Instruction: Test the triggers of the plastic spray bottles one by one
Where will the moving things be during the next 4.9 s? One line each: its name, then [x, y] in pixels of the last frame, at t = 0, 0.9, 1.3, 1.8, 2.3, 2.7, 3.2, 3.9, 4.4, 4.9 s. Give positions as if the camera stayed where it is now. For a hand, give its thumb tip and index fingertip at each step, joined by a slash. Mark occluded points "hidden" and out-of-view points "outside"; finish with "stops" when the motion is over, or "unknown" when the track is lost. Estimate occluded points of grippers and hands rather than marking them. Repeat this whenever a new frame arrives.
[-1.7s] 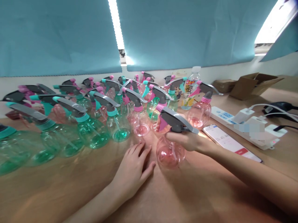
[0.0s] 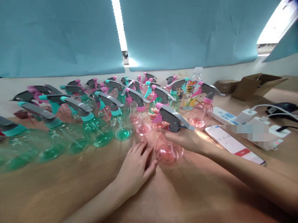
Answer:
right hand: [164, 132]/[162, 132] [166, 133]/[161, 129] [170, 132]/[175, 128] [170, 133]/[176, 129] [169, 132]/[172, 130] [168, 132]/[169, 129] [167, 132]/[162, 128] [167, 133]/[164, 130] [168, 133]/[176, 130] [168, 132]/[171, 131]

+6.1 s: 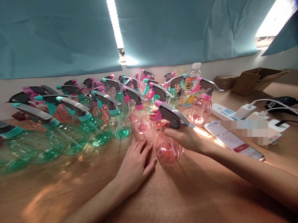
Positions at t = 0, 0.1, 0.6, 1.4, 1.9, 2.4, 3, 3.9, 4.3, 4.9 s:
pink spray bottle with pink trigger: [170, 136] [170, 136] [170, 136] [171, 136] [170, 136] [171, 136] [172, 135] [184, 106] [183, 105] [182, 103]
left hand: [155, 159]/[153, 147] [155, 159]/[153, 146] [155, 159]/[152, 146] [155, 158]/[153, 146] [156, 158]/[153, 147] [155, 158]/[152, 146] [154, 156]/[153, 146] [169, 158]/[170, 146] [171, 156]/[172, 145] [189, 157]/[191, 146]
right hand: [165, 130]/[160, 128] [165, 130]/[161, 128] [165, 131]/[165, 128] [168, 130]/[172, 127] [164, 130]/[161, 128] unknown

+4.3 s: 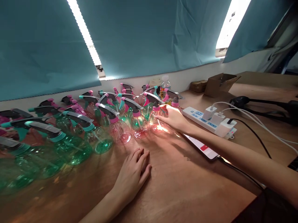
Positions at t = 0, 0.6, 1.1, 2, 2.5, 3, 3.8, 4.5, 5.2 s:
pink spray bottle with pink trigger: [173, 103] [175, 111] [180, 127] [144, 154] [139, 153] [135, 153] [137, 150] stops
left hand: [148, 165]/[150, 154] [164, 163]/[166, 152] [158, 170]/[163, 161] [132, 173]/[136, 165] [131, 173]/[136, 165] [131, 172]/[136, 164] stops
right hand: [156, 116]/[160, 114] [170, 103]/[172, 103] [177, 120]/[177, 117] [137, 154]/[137, 128] [137, 144]/[133, 144] [124, 145]/[127, 145] [129, 140]/[121, 134] [129, 141]/[124, 139] [129, 145]/[123, 139]

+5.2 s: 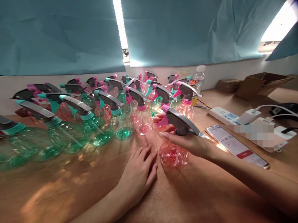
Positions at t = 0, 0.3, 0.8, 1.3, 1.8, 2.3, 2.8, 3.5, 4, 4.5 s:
right hand: [163, 134]/[157, 125] [163, 137]/[160, 136] [169, 138]/[155, 122] [175, 138]/[177, 133] [172, 137]/[156, 123] [170, 137]/[153, 116] [170, 137]/[153, 116] [174, 138]/[167, 133] [175, 139]/[167, 132] [173, 138]/[153, 116]

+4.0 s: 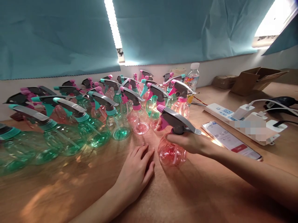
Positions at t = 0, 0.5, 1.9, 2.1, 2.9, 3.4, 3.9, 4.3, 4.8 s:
right hand: [169, 137]/[161, 130] [167, 136]/[147, 115] [166, 137]/[152, 125] [167, 136]/[150, 124] [165, 135]/[148, 120] [166, 135]/[148, 115] [165, 135]/[147, 111] [165, 135]/[148, 111] [167, 135]/[152, 123]

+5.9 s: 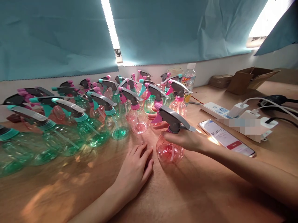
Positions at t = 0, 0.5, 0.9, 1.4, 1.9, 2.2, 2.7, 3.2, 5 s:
pink spray bottle with pink trigger: [170, 136] [170, 136] [172, 137] [211, 112] [198, 100] [197, 99] [195, 104] [195, 104] hidden
left hand: [151, 159]/[154, 150] [150, 160]/[154, 150] [151, 159]/[154, 149] [166, 153]/[169, 145] [180, 143]/[181, 136] [180, 142]/[182, 135] [176, 147]/[178, 139] [91, 196]/[100, 181] outside
right hand: [160, 133]/[147, 109] [154, 139]/[156, 129] [170, 144]/[170, 134] [210, 113]/[208, 108] [196, 96]/[196, 93] [193, 97]/[193, 95] [200, 104]/[206, 95] [90, 183]/[85, 181] outside

